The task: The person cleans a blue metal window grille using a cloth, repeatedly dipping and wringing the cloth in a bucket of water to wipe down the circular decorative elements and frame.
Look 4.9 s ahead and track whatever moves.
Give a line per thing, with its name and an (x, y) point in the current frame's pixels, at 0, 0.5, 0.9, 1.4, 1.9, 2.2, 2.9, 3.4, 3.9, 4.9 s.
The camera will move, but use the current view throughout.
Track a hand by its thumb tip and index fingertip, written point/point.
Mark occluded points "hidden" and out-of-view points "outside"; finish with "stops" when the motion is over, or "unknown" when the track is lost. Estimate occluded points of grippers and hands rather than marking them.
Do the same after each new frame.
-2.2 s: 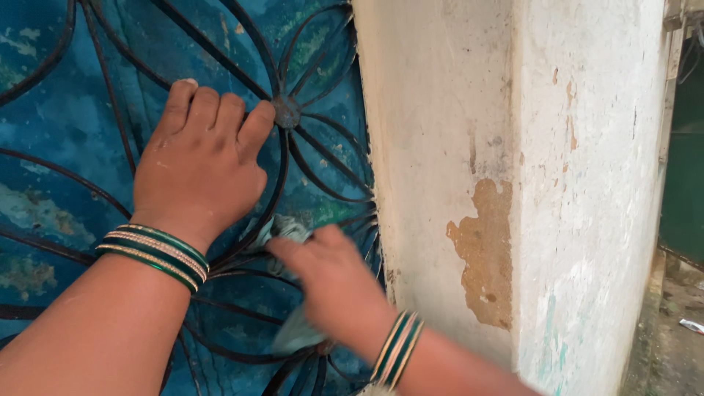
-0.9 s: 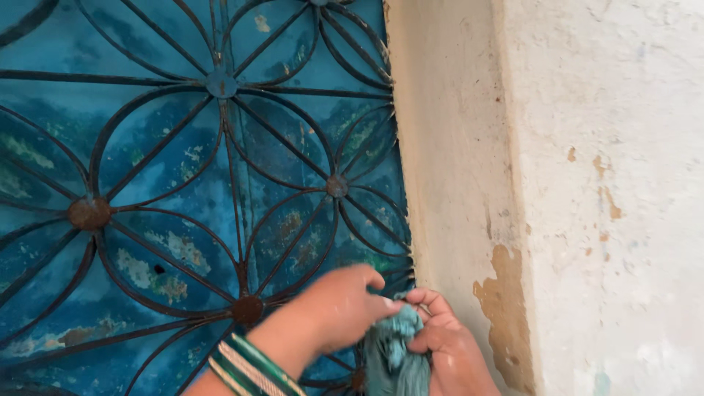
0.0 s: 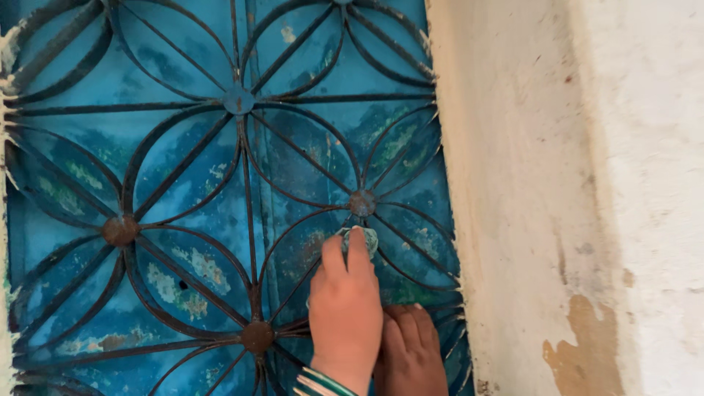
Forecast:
teal cleaning cloth: (359, 240) (359, 256) (314, 318) (337, 291) (360, 247) (329, 280) (369, 241) (336, 274) (326, 295) (343, 389)
left hand: (366, 267)/(355, 234) (350, 275)/(349, 258) (304, 340)/(316, 309) (318, 312)/(324, 292) (348, 269)/(350, 259) (315, 293)/(314, 280) (352, 250)/(353, 242) (318, 281)/(318, 270) (305, 305)/(307, 296) outside
right hand: (376, 341)/(377, 308) (378, 349)/(376, 311) (379, 348)/(374, 310) (382, 350)/(375, 311) (378, 349)/(376, 311) (379, 350)/(375, 310) (379, 349)/(378, 311) (380, 350)/(374, 311) (379, 351)/(373, 312) (390, 377)/(378, 332)

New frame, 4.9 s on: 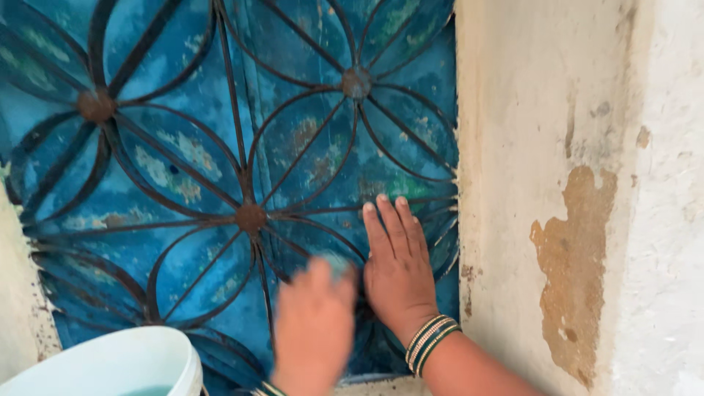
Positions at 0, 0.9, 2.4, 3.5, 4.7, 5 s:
teal cleaning cloth: (333, 267) hidden (293, 284) (331, 301) (311, 277) (333, 299)
white plastic bucket: (110, 372) outside (115, 371) stops
left hand: (341, 296)/(345, 277) (243, 390)/(235, 338) (316, 312)/(318, 277) (314, 302)/(322, 282) (295, 293)/(304, 278) (318, 316)/(323, 297)
right hand: (378, 257)/(368, 217) outside/(206, 347) (334, 314)/(333, 268) (337, 313)/(335, 269) (356, 295)/(348, 259) (367, 269)/(362, 251)

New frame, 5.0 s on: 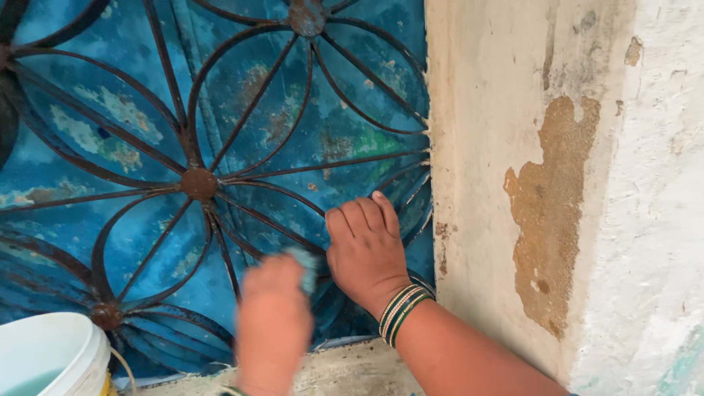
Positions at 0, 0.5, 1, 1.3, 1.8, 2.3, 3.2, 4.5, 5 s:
teal cleaning cloth: (303, 267) (303, 269) (305, 270) (249, 235) (275, 246) (288, 244) (343, 304) (262, 207) (276, 220)
left hand: (288, 285)/(292, 266) (297, 287)/(301, 263) (300, 286)/(305, 264) (245, 255)/(251, 243) (261, 264)/(261, 248) (274, 262)/(276, 238) (333, 283)/(342, 258) (245, 216)/(257, 197) (260, 228)/(269, 211)
right hand: (335, 235)/(329, 216) (335, 230)/(328, 214) (363, 244)/(341, 218) (383, 284)/(345, 230) (379, 284)/(343, 226) stops

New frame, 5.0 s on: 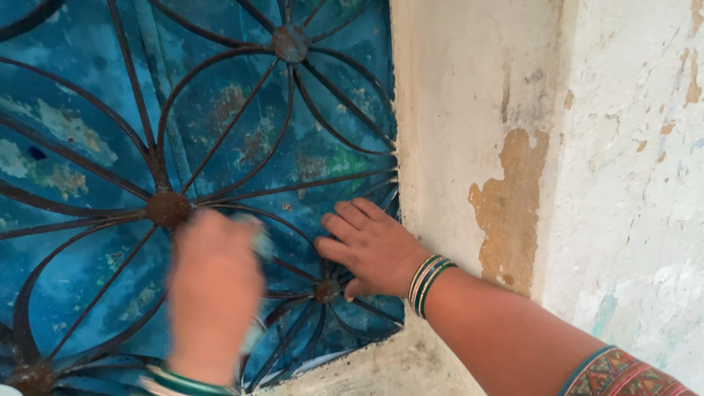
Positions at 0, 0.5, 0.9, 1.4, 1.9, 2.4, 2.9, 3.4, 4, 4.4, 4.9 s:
teal cleaning cloth: (259, 239) (309, 264) (296, 252) (246, 233) (245, 302) (246, 258) (219, 246) (227, 242) (308, 281) (255, 252) (304, 277)
left hand: (242, 248)/(250, 229) (294, 277)/(302, 256) (320, 282)/(319, 267) (255, 255)/(257, 238) (207, 289)/(174, 273) (252, 239)/(184, 228) (227, 244)/(206, 234) (221, 250)/(215, 233) (301, 277)/(277, 263) (241, 262)/(229, 243) (291, 277)/(268, 264)

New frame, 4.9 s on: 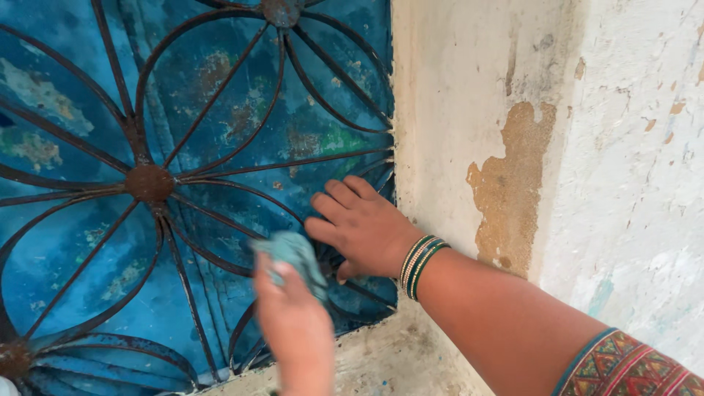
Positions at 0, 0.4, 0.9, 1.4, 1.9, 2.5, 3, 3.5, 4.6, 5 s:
teal cleaning cloth: (294, 259) (248, 236) (309, 270) (305, 270) (268, 318) (255, 293) (317, 288) (256, 290) (230, 204) (290, 278)
left hand: (281, 258)/(257, 245) (231, 247)/(233, 241) (285, 253)/(273, 250) (278, 262)/(278, 257) (203, 290)/(240, 277) (184, 280)/(212, 283) (321, 303)/(309, 298) (221, 268)/(232, 273) (213, 164)/(200, 142) (210, 170)/(204, 163)
right hand: (346, 277)/(315, 225) (346, 274)/(314, 223) (349, 275)/(315, 225) (348, 278)/(316, 226) (309, 280)/(307, 273) (351, 251)/(342, 260) (329, 211)/(326, 214) (346, 247)/(341, 247) (239, 207)/(243, 182) (290, 225)/(278, 213)

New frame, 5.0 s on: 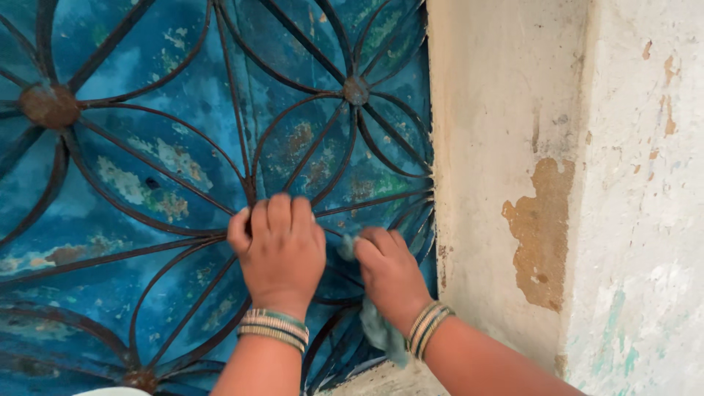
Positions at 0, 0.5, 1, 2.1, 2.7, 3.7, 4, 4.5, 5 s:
teal cleaning cloth: (372, 303) (348, 287) (375, 276) (345, 296) (357, 329) (384, 303) (351, 303) (394, 317) (403, 273)
left hand: (307, 216)/(303, 210) (307, 222)/(302, 207) (303, 231)/(301, 208) (297, 232)/(301, 212) (286, 234)/(296, 213) (290, 234)/(298, 215) (294, 233)/(298, 216) (292, 238)/(300, 212) (322, 248)/(323, 226)
right hand: (366, 258)/(358, 248) (338, 245)/(338, 230) (378, 275)/(365, 263) (347, 270)/(323, 256) (349, 292)/(343, 282) (378, 303)/(361, 284) (341, 271)/(327, 257) (393, 290)/(373, 280) (396, 264)/(380, 240)

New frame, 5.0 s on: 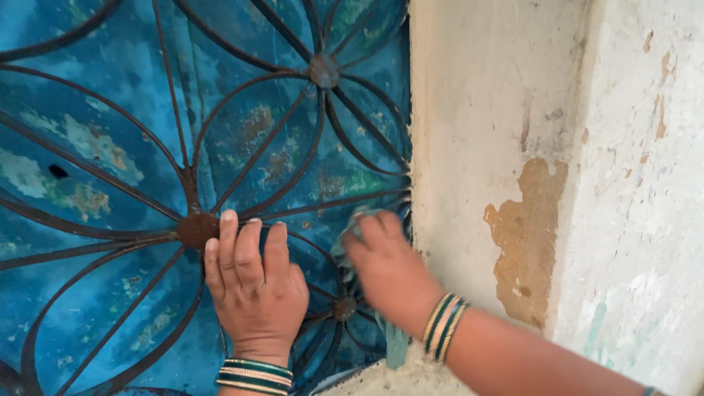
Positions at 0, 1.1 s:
right hand: (362, 270)/(345, 243) (401, 235)/(376, 213)

